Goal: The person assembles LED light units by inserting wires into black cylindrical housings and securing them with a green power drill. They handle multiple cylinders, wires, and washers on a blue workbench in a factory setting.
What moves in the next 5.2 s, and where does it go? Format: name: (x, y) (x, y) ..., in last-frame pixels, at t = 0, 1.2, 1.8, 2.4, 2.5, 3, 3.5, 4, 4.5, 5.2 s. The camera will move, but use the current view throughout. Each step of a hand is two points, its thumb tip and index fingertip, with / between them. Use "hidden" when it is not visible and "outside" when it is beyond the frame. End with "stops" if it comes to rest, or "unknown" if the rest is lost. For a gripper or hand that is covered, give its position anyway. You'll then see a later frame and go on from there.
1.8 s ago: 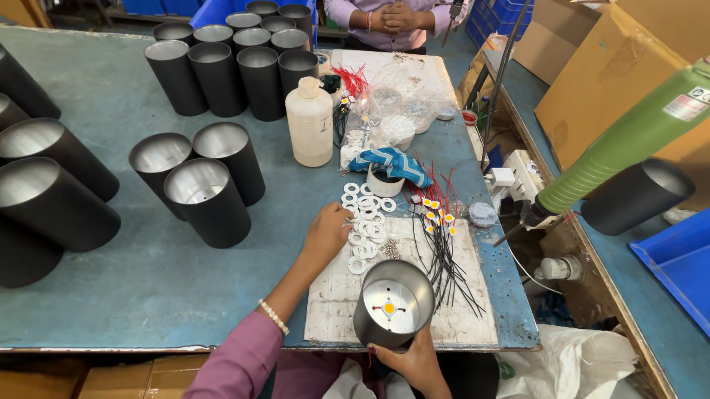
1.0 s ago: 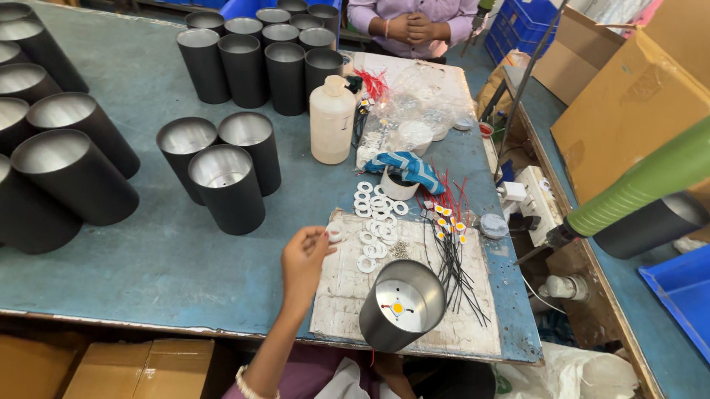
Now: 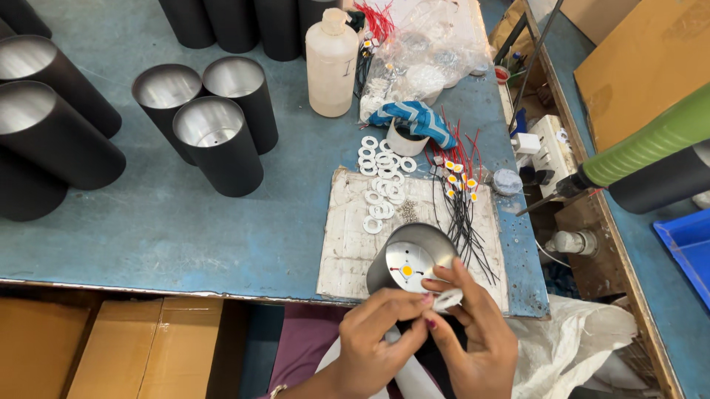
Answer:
black cylindrical housing with LED: (410, 264) (420, 264) (420, 278) (423, 278) (424, 279) (422, 278) (424, 279) (424, 277) (426, 275) (427, 264)
left hand: (429, 316)/(425, 305) (432, 320)/(404, 228) (395, 272)/(406, 244) (398, 272)/(404, 255) (400, 270)/(405, 254) (395, 273)/(405, 255) (397, 274)/(408, 260) (399, 273)/(408, 260) (398, 271)/(407, 259) (407, 260)/(414, 249)
right hand: (430, 314)/(458, 264) (425, 315)/(427, 269) (392, 313)/(399, 263) (395, 318)/(408, 255) (395, 318)/(408, 255) (391, 320)/(408, 252) (393, 327)/(410, 253) (394, 328)/(408, 254) (394, 325)/(405, 257) (399, 306)/(406, 253)

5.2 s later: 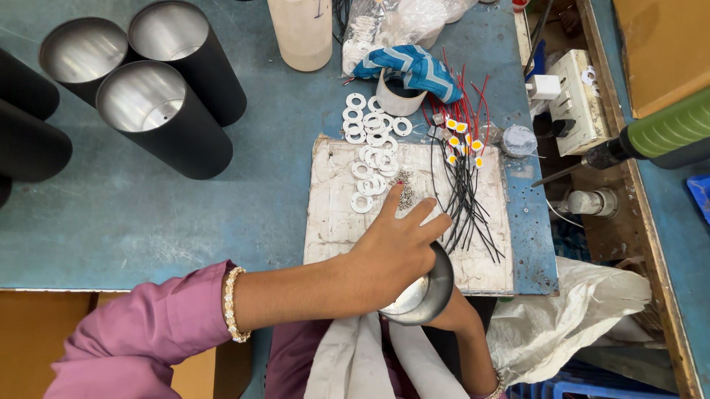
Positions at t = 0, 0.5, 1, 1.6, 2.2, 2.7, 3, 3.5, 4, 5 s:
black cylindrical housing with LED: (418, 284) (420, 286) (413, 277) (396, 289) (380, 295) (369, 296) (348, 298) (356, 300) (363, 300) (380, 306)
green electric screwdriver: (666, 130) (666, 130) (666, 130) (666, 130) (666, 130) (666, 130) outside outside outside outside
left hand: (398, 276)/(405, 263) (403, 276)/(408, 262) (398, 274)/(406, 258) (384, 291)/(393, 281) (369, 305)/(380, 293) (357, 305)/(370, 294) (337, 311)/(362, 305) (341, 309)/(353, 302) (345, 310)/(355, 299) (363, 308)/(370, 304)
right hand: (393, 308)/(401, 249) (396, 294)/(395, 252) (408, 282)/(395, 259) (395, 199)/(394, 191) (443, 219)/(444, 214) (498, 228)/(493, 221) (481, 234)/(480, 229) (489, 228)/(492, 228) (478, 229)/(487, 222) outside/(660, 202)

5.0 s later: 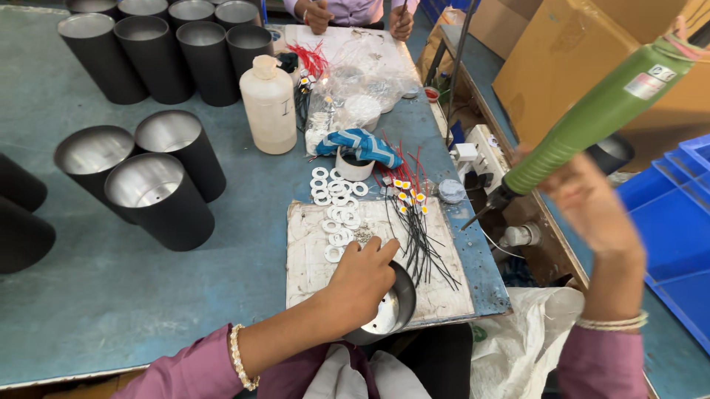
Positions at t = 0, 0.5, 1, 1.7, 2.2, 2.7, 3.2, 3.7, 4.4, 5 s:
black cylindrical housing with LED: (380, 304) (392, 299) (395, 292) (394, 291) (395, 297) (387, 310) (393, 309) stops
green electric screwdriver: (593, 120) (619, 191) (570, 284) (502, 249) (531, 251) (668, 250) (549, 183) (516, 180) (586, 207) (643, 355)
left hand: (368, 293)/(373, 289) (377, 293)/(383, 289) (379, 290)/(381, 284) (378, 293)/(380, 285) (381, 296)/(384, 288) (372, 303)/(382, 293) (383, 326)/(402, 292) (388, 223)/(384, 220) (389, 186)/(385, 186) outside
right hand: (585, 191)/(541, 154) (670, 166)/(629, 178) (610, 263)/(586, 284) (477, 243)/(440, 262) (597, 295)/(466, 253) outside/(628, 248) (573, 202)/(497, 188) (515, 196)/(462, 179) (616, 234)/(527, 206) outside/(645, 326)

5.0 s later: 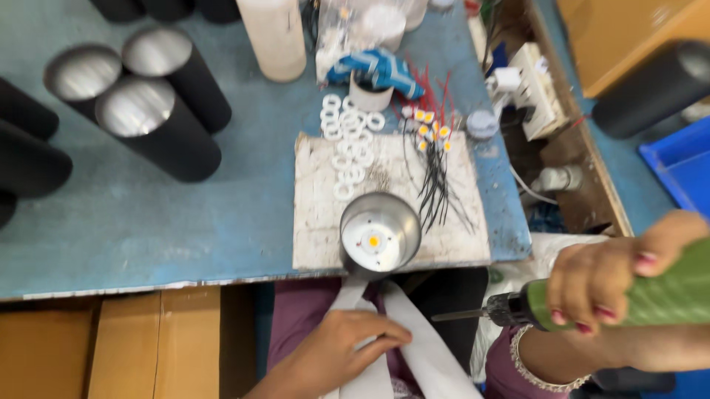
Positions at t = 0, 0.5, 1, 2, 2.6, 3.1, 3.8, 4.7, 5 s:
black cylindrical housing with LED: (379, 236) (379, 236) (379, 236) (377, 224) (390, 235) (394, 237) (395, 238) (391, 241) (379, 244)
green electric screwdriver: (632, 299) (601, 319) (590, 298) (576, 183) (575, 200) (569, 196) (544, 187) (536, 138) (555, 125)
left hand: (400, 347)/(404, 337) (396, 337)/(401, 319) (398, 328)/(399, 298) (374, 266)/(366, 185) (358, 232)/(367, 206) (365, 235)/(373, 220) (373, 232)/(377, 220) (374, 235)/(380, 221) (367, 235)/(385, 231)
right hand: outside/(643, 269) outside/(622, 294) (665, 300)/(608, 264) (669, 218)/(570, 136) (670, 231)/(584, 158) (658, 223)/(554, 167) (612, 222)/(474, 171) (397, 172)/(417, 160) (423, 177)/(438, 164)

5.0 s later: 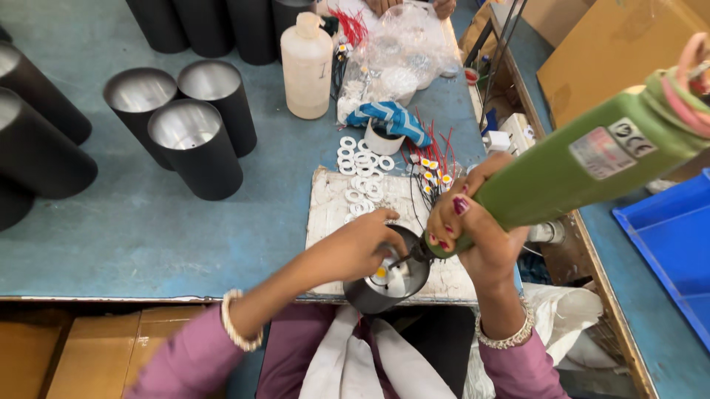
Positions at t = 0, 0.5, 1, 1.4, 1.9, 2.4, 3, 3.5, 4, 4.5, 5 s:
black cylindrical housing with LED: (389, 270) (397, 274) (399, 273) (399, 272) (398, 272) (387, 271) (389, 264) (323, 124) (319, 104) stops
green electric screwdriver: (560, 172) (526, 181) (510, 175) (502, 170) (488, 182) (474, 182) (661, 233) (553, 87) stops
empty black cylindrical housing: (221, 103) (221, 103) (221, 103) (221, 103) (221, 103) (221, 103) (221, 103) (221, 103) (221, 103) (221, 103) (234, 93)
empty black cylindrical housing: (195, 150) (195, 150) (195, 150) (195, 150) (195, 150) (195, 150) (195, 150) (195, 150) (195, 150) (195, 150) (216, 140)
empty black cylindrical housing: (142, 107) (142, 107) (142, 107) (142, 107) (142, 107) (142, 107) (142, 107) (142, 107) (142, 107) (142, 107) (158, 92)
left hand: (383, 259)/(400, 257) (373, 262)/(378, 230) (374, 260)/(379, 228) (372, 258)/(379, 227) (371, 257)/(377, 227) (372, 252)/(376, 223) (369, 253)/(369, 219) (302, 96)/(305, 78) (314, 27)/(304, 14) outside/(261, 36) (213, 111)/(223, 92)
right hand: (462, 198)/(472, 190) (427, 218)/(440, 207) (431, 213)/(444, 203) (434, 216)/(446, 204) (427, 211)/(445, 202) (399, 205)/(419, 194) (678, 166)/(655, 172) (472, 256)/(476, 248) (414, 248)/(415, 243) (407, 234)/(411, 230) (408, 244)/(415, 241)

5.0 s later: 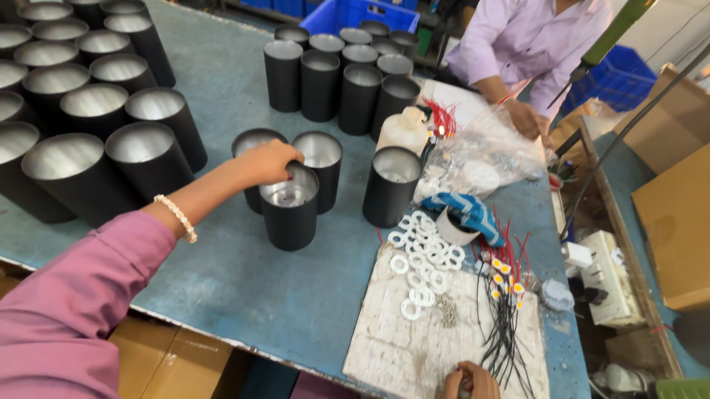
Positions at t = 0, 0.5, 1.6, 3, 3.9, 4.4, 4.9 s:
black cylindrical housing with LED: (392, 187) (392, 187) (368, 191) (347, 174) (368, 170) stops
empty black cylindrical housing: (317, 166) (254, 208) (237, 216) (237, 216) (252, 220) (442, 389) (484, 398)
empty black cylindrical housing: (290, 207) (213, 255) (192, 268) stops
empty black cylindrical housing: (255, 157) (177, 191) (160, 206) stops
left hand: (294, 178)/(308, 163) (210, 220)/(228, 205) (398, 205)/(339, 160) (374, 183)/(318, 137) (275, 228)/(262, 164) outside/(484, 342) outside/(456, 336)
right hand: (452, 361)/(461, 359) (462, 377)/(463, 372) (456, 392)/(459, 387) (454, 389)/(456, 384) (459, 398)/(461, 392) outside/(482, 392) (529, 352)/(530, 345)

